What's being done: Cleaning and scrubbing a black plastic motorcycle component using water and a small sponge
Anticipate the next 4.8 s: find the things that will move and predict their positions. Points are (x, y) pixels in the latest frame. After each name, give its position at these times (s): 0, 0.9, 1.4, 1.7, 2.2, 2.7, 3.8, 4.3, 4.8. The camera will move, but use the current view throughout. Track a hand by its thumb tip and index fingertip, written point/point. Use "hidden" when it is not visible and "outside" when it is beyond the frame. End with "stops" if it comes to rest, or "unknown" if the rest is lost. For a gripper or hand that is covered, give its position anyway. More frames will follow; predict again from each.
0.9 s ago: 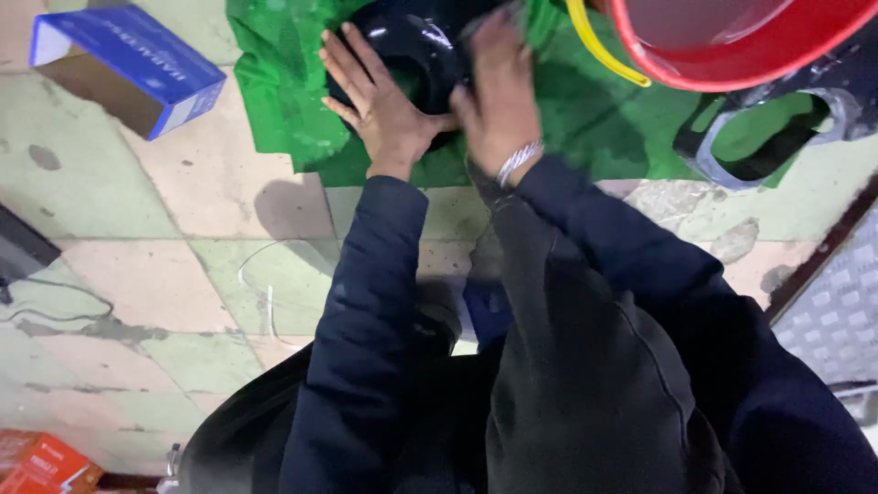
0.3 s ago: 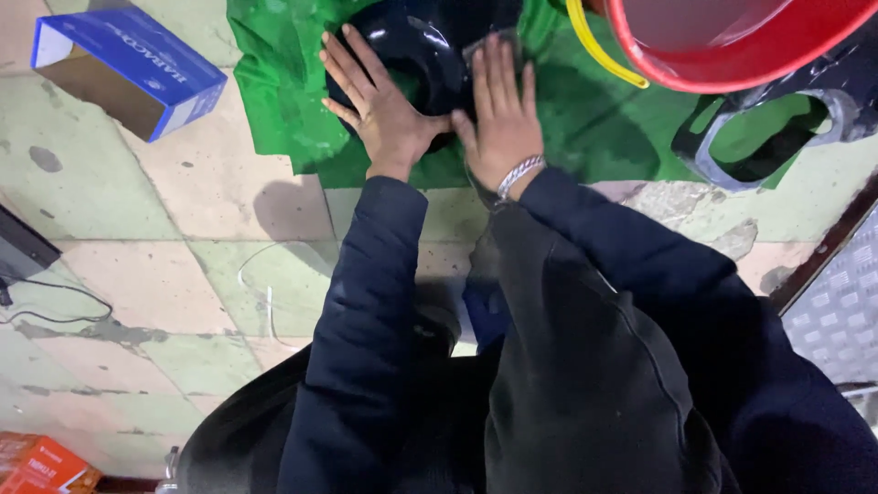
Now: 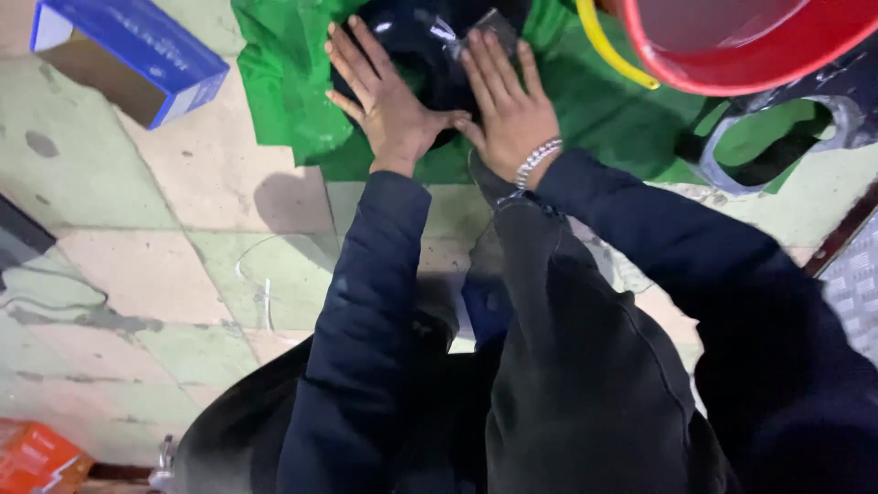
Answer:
small dark gray scrubbing sponge: (490, 38) (430, 17) (410, 15) (390, 8) (437, 37) (430, 92) (427, 87) outside (526, 18)
left hand: (464, 116)/(350, 29) (461, 108)/(349, 31) (428, 156)/(345, 35) (433, 154)/(349, 35) (435, 159)/(351, 38) (433, 158)/(353, 45) (413, 100)/(413, 73) outside outside
right hand: (446, 112)/(459, 43) (424, 102)/(414, 33) (402, 105)/(386, 36) (394, 105)/(377, 38) (415, 127)/(415, 52) (424, 159)/(411, 100) (490, 107)/(490, 44) (495, 97)/(493, 44) (472, 98)/(471, 34)

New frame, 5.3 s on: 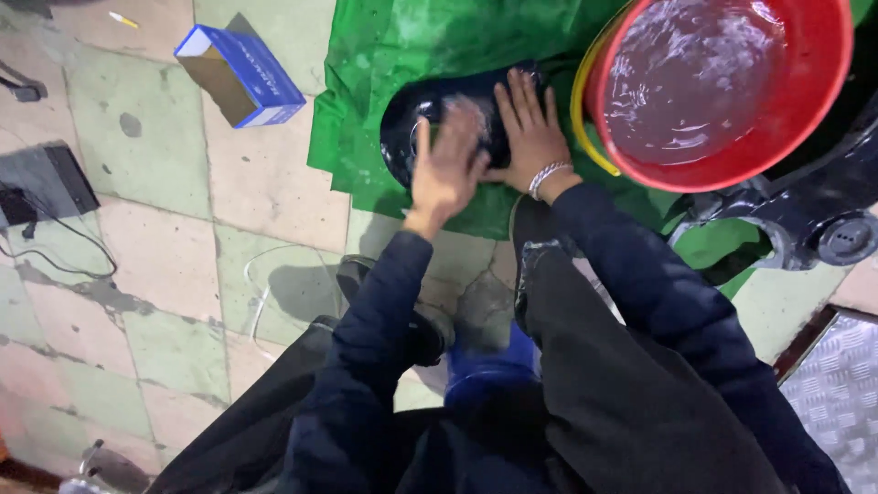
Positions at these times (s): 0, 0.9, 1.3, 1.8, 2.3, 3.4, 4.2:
small dark gray scrubbing sponge: (464, 115) (442, 149) (449, 146) (439, 120) (442, 139) (420, 160) (413, 159)
left hand: (479, 147)/(466, 108) (476, 171)/(448, 140) (480, 164)/(452, 134) (481, 143)/(444, 118) (485, 150)/(446, 129) (459, 182)/(432, 150) (427, 187)/(423, 149)
right hand: (479, 171)/(495, 84) (484, 162)/(479, 93) (486, 154)/(478, 90) (482, 138)/(477, 90) (493, 132)/(478, 91) (448, 188)/(476, 91) (446, 188)/(477, 90)

